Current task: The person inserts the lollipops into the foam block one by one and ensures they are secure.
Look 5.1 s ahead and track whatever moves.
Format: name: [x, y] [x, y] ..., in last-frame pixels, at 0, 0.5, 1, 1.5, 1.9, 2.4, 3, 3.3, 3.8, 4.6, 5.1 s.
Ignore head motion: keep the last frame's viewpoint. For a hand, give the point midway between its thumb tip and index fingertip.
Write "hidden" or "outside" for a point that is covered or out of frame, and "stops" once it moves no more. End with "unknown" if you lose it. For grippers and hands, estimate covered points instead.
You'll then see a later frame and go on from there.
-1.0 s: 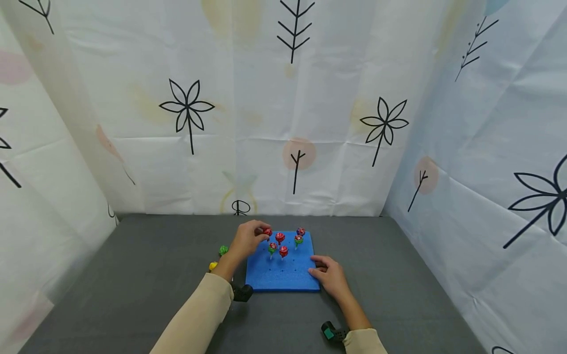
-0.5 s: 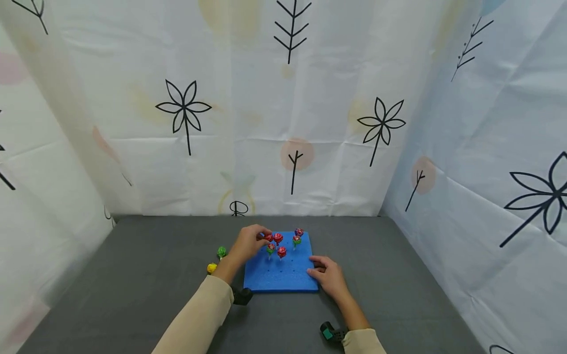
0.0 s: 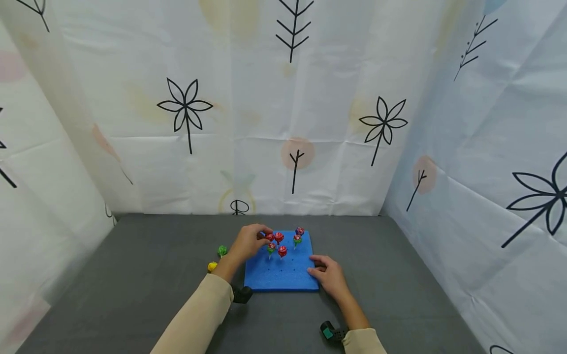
left hand: [269, 238] [269, 238] [266, 237] [258, 238] [251, 242] [240, 247] [229, 249] [224, 250] [220, 251] [219, 250] [215, 243]

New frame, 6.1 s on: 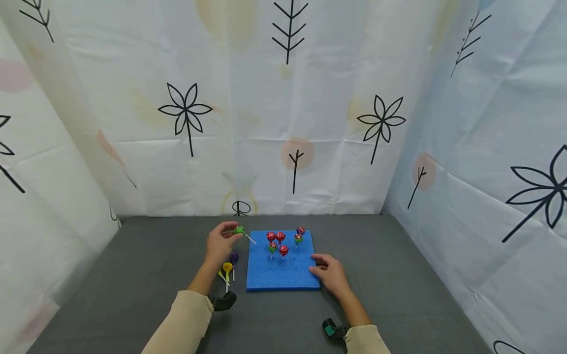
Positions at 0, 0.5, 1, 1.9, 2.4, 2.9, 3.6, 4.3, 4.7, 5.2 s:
green lollipop: [239, 230] [247, 235] [250, 237] [261, 236] stops
left hand: [238, 231] [245, 236] [249, 238] [259, 234] [261, 236] [263, 238] [259, 237] [252, 247] [244, 258] [232, 270]

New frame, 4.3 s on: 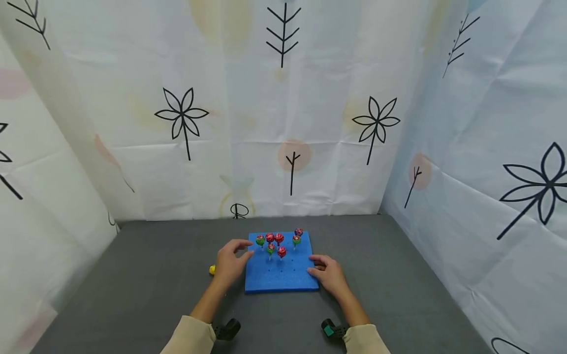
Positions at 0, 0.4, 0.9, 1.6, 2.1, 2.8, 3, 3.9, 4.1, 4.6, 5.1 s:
yellow lollipop: [212, 269] [212, 269] [212, 269] [212, 269] [215, 268] [215, 268] [215, 268] [216, 267] [216, 265] [220, 257] [236, 247]
left hand: [250, 249] [242, 260] [230, 272] [218, 268] [212, 265] [211, 267] [211, 267] [213, 267] [214, 265] [217, 257] [234, 248]

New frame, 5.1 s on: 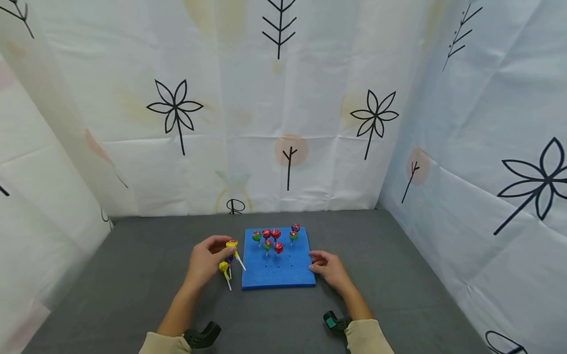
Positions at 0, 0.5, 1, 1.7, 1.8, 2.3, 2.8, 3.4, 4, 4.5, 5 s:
yellow lollipop: [232, 245] [246, 240] [265, 240] [282, 239] [284, 240] [285, 243] [287, 244] stops
left hand: [230, 245] [245, 241] [267, 240] [286, 241] [287, 242] [287, 243] [288, 244] stops

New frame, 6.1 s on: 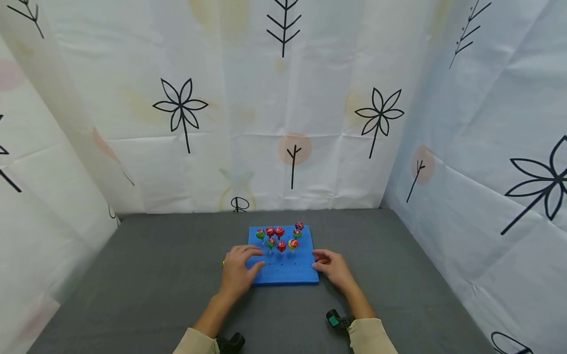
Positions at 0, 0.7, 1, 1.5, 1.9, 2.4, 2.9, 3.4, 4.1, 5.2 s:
yellow lollipop: [227, 263] [227, 263] [227, 263] [227, 262] [227, 262] [229, 261] [228, 253] [243, 248] [264, 249] [275, 251]
left hand: [262, 260] [236, 258] [227, 257] [226, 264] [227, 263] [228, 262] [227, 252] [240, 247] [262, 249] [273, 251]

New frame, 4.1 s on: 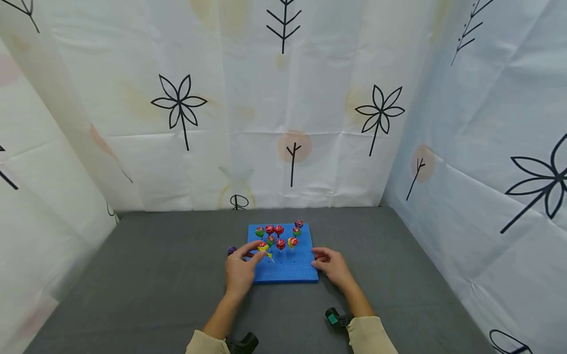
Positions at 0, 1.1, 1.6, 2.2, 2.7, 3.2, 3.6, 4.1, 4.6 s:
yellow lollipop: [263, 248] [275, 249] [278, 248] [280, 248] [282, 250] stops
left hand: [261, 247] [273, 249] [275, 250] [278, 249] [280, 252] [279, 253] [279, 254] [280, 254] [266, 251]

